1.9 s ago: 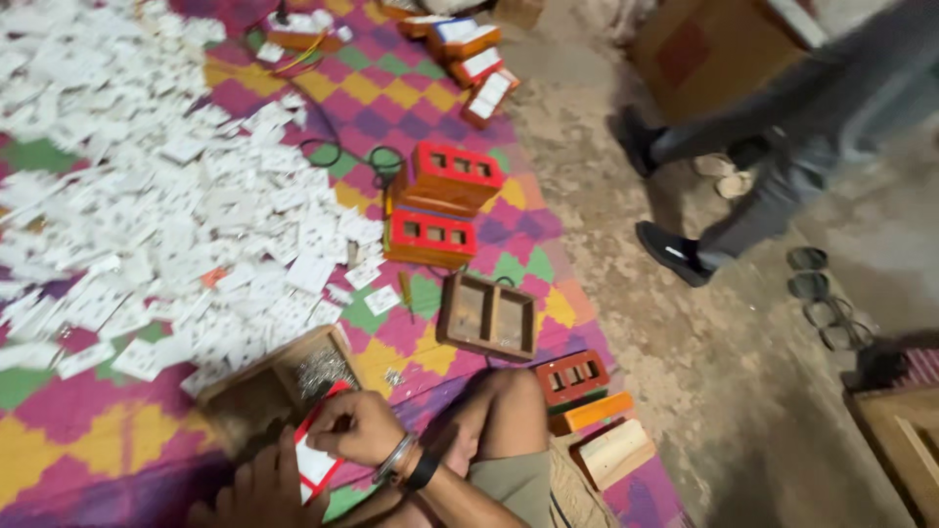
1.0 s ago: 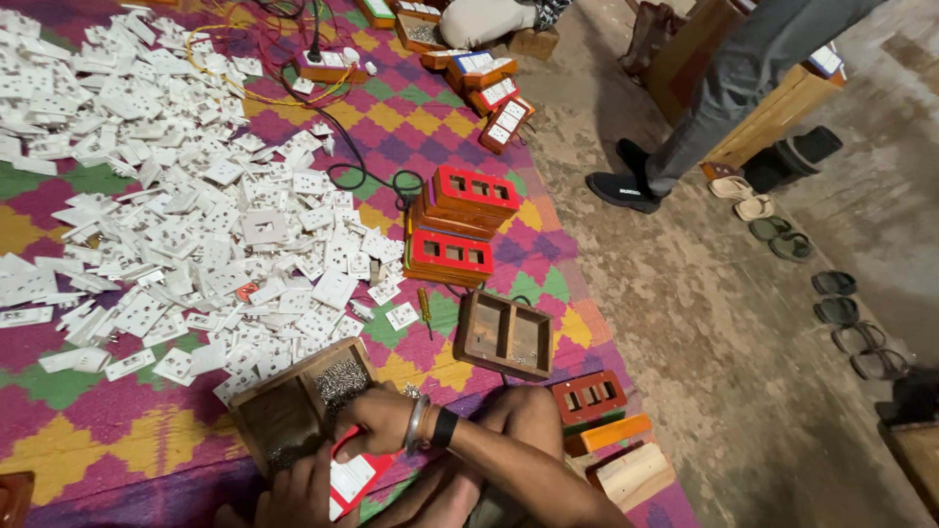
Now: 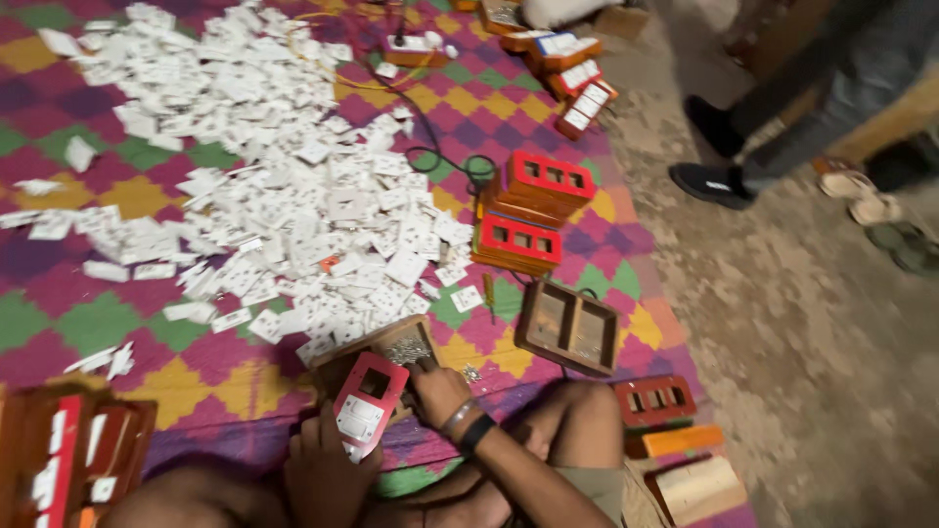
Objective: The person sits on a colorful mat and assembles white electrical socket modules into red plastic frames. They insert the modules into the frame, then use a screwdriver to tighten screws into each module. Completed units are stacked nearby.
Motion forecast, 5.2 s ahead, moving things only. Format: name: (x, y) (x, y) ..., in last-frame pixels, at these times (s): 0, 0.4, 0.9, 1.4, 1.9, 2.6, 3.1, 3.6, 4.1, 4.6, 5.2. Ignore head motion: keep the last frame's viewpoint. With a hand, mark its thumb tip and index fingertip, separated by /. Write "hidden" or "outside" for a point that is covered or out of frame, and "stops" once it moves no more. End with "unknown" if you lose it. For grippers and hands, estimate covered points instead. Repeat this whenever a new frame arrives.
red three-slot socket frame: (362, 406) (368, 409) (389, 411) (399, 439) (395, 444) (402, 428) (411, 430) (287, 425) (291, 425) (308, 420) (316, 414)
left hand: (376, 444)/(329, 402) (385, 450)/(334, 405) (395, 452)/(351, 402) (405, 477)/(366, 419) (404, 481)/(372, 420) (413, 462)/(365, 416) (422, 471)/(410, 421) (277, 463)/(290, 439) (282, 462)/(284, 426) (292, 455)/(301, 420) (294, 452)/(312, 422)
right hand: (414, 392)/(414, 379) (417, 374)/(419, 372) (450, 366)/(449, 364) (428, 426)/(419, 420) (392, 438)/(388, 430) (438, 399)/(444, 388) (440, 379)/(435, 390) (363, 438)/(346, 427) (353, 439)/(357, 429) (352, 435)/(353, 430) (356, 411)/(354, 409)

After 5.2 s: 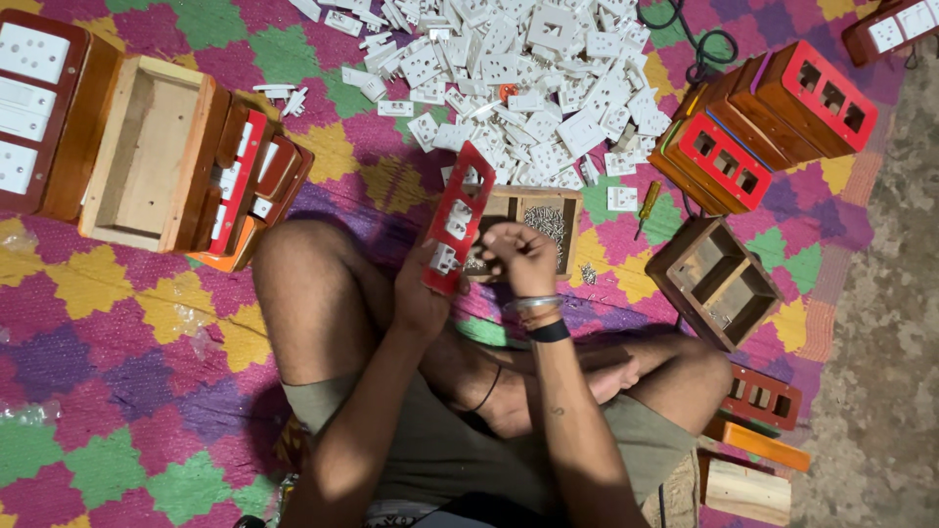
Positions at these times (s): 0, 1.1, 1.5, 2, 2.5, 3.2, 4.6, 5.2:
red three-slot socket frame: (458, 220) (467, 229) (458, 225) (459, 230) (454, 230) (435, 223) (447, 226) (446, 222)
left hand: (427, 244)/(450, 226) (427, 248)/(457, 235) (415, 239)/(452, 228) (417, 244)/(456, 233) (414, 243)/(446, 232) (397, 242)/(424, 229) (408, 242)/(438, 234) (404, 240)/(434, 232)
right hand: (488, 238)/(487, 235) (490, 234)/(496, 239) (521, 242)/(494, 222) (528, 239)/(501, 220) (515, 229)/(489, 242) (464, 259)/(472, 253) (462, 246)/(465, 244) (457, 245)/(461, 237)

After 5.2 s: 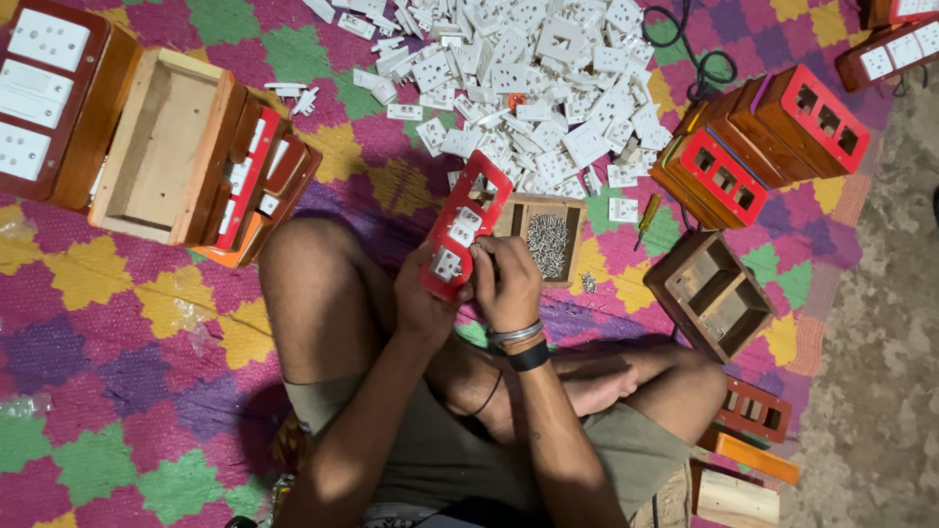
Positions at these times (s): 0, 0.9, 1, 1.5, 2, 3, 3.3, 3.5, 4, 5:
red three-slot socket frame: (465, 226) (470, 228) (470, 228) (469, 229) (458, 223) (462, 225) (454, 221) (434, 211) (438, 216) (495, 249)
left hand: (424, 242)/(453, 236) (427, 242)/(458, 235) (426, 243)/(455, 235) (426, 244)/(454, 238) (417, 238)/(449, 228) (420, 238)/(453, 232) (413, 235)/(442, 224) (391, 233)/(419, 220) (397, 233)/(426, 219) (471, 265)/(491, 239)
right hand: (477, 249)/(481, 241) (478, 250)/(490, 242) (479, 249)/(489, 241) (478, 251)/(490, 251) (474, 274)/(479, 258) (472, 272)/(483, 249) (477, 265)/(477, 270) (481, 254)/(491, 253) (462, 262)/(468, 252) (517, 236)/(514, 228)

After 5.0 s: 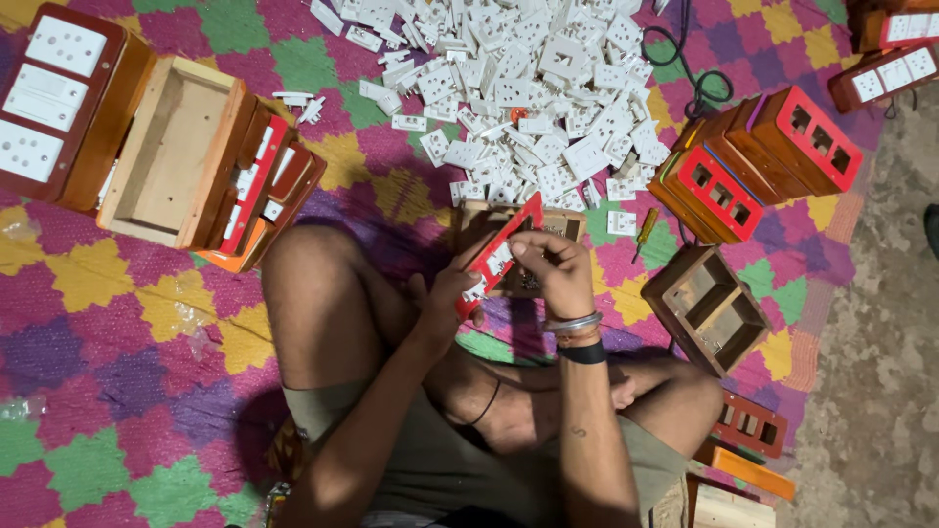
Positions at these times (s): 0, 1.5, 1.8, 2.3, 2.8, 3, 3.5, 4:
red three-slot socket frame: (496, 260) (498, 264) (502, 268) (500, 268) (449, 221) (447, 226) (445, 233) (457, 240)
left hand: (473, 274)/(492, 249) (480, 285)/(499, 256) (481, 285)/(502, 259) (481, 283)/(502, 255) (428, 246)/(441, 223) (418, 243)/(432, 225) (416, 249)/(434, 234) (435, 258)/(449, 229)
right hand: (518, 247)/(516, 239) (524, 245)/(534, 245) (524, 246)/(540, 252) (524, 245)/(540, 252) (509, 243)/(516, 244) (468, 277)/(482, 267) (464, 272)/(468, 262) (487, 263)/(485, 257)

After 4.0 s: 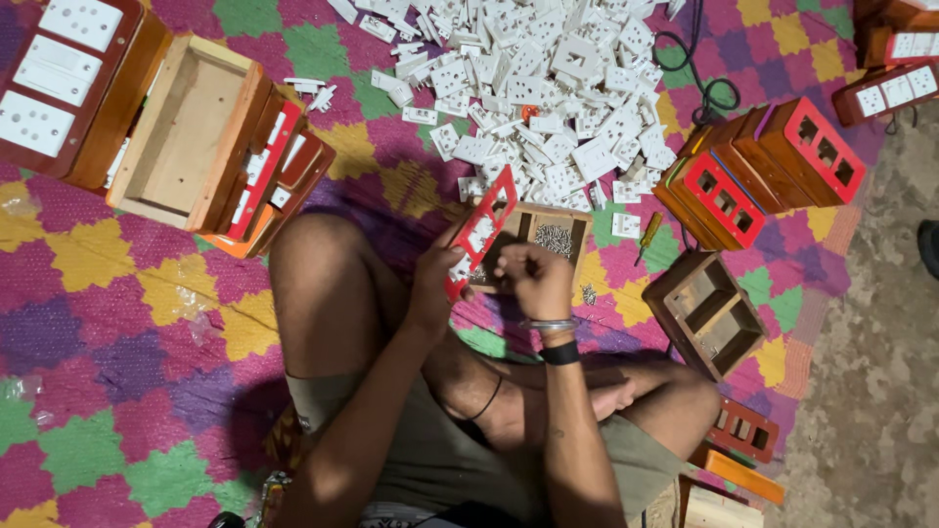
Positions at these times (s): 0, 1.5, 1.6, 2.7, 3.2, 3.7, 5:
red three-slot socket frame: (478, 233) (500, 244) (500, 243) (506, 245) (515, 269) (526, 278) (548, 278)
left hand: (457, 251)/(470, 222) (482, 262)/(486, 246) (483, 262)/(487, 245) (496, 253)/(507, 227) (509, 277)/(518, 248) (522, 282)/(530, 257) (552, 309)/(537, 241)
right hand: (504, 258)/(503, 252) (502, 253)/(509, 246) (504, 249)/(510, 244) (510, 234)/(532, 229) (508, 269)/(535, 256) (526, 266)/(553, 261) (600, 293)/(597, 286)

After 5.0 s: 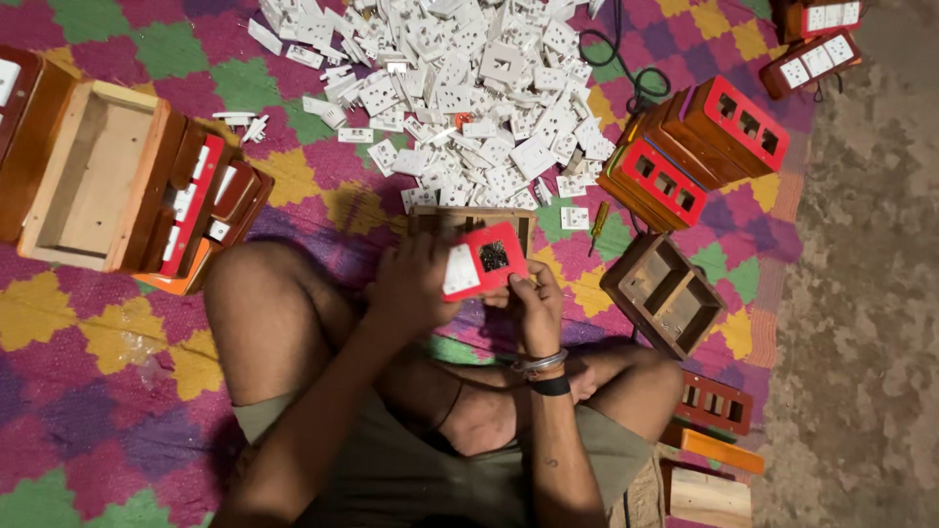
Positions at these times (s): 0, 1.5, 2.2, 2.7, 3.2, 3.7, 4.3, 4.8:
red three-slot socket frame: (464, 267) (441, 256) (413, 236) (422, 241) (430, 252) (440, 251) (420, 233) (431, 236)
white socket module: hidden (466, 250) (434, 222) (444, 228) (453, 241) (463, 240) (440, 217) (452, 222)
left hand: (471, 298)/(444, 231) (440, 281)/(429, 222) (416, 266)/(389, 206) (423, 268)/(399, 204) (428, 278)/(413, 222) (440, 276)/(422, 220) (428, 261)/(396, 203) (433, 260)/(409, 206)
right hand: (517, 276)/(515, 269) (472, 246)/(470, 220) (466, 251)/(472, 246) (482, 253)/(484, 260) (469, 263)/(466, 257) (478, 253)/(501, 249) (472, 261)/(488, 255) (480, 243)/(485, 239)

